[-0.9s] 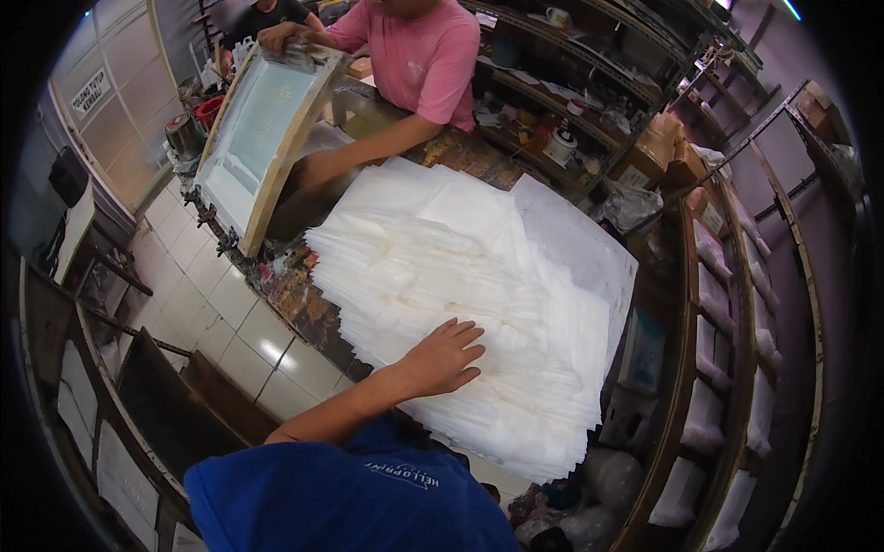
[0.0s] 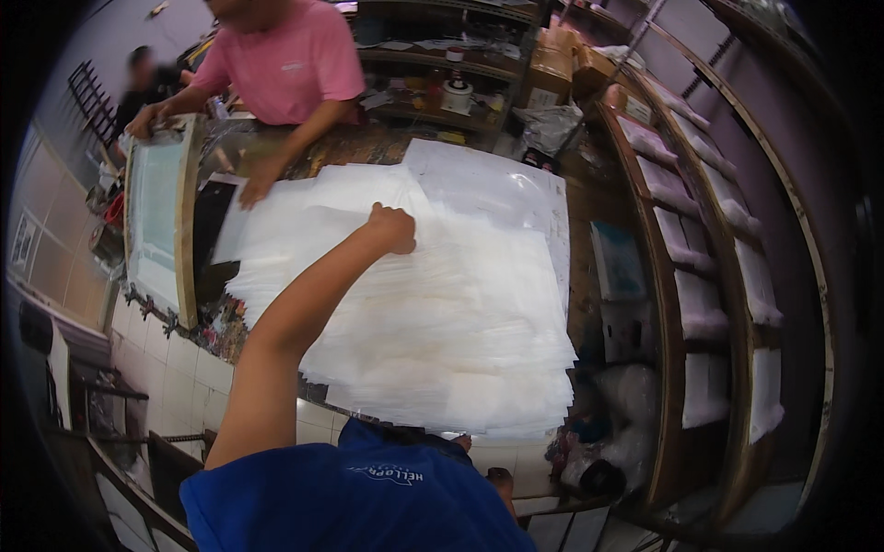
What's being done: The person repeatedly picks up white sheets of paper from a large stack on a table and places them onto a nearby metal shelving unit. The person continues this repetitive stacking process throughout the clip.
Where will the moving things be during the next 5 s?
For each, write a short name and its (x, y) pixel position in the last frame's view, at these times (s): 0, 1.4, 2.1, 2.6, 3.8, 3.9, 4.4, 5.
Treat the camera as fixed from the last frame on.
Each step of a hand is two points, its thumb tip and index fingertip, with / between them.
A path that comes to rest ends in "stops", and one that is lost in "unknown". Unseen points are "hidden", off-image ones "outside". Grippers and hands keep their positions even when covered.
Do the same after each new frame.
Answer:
white printed plastic sheet: (352, 204) outside outside outside stops
white printed plastic sheet: hidden hidden hidden hidden (300, 229) (318, 225) (368, 211) (582, 444)
left hand: (410, 242)/(396, 232) (512, 520)/(538, 524) (500, 500)/(518, 500) (497, 501)/(513, 499) (383, 275)/(376, 248) (388, 242)/(378, 220) (364, 253)/(371, 243) (522, 472)/(538, 476)
right hand: (491, 468)/(492, 470) outside outside outside (515, 468)/(511, 468) (513, 471)/(509, 472) (503, 492)/(496, 497) (548, 488)/(550, 479)

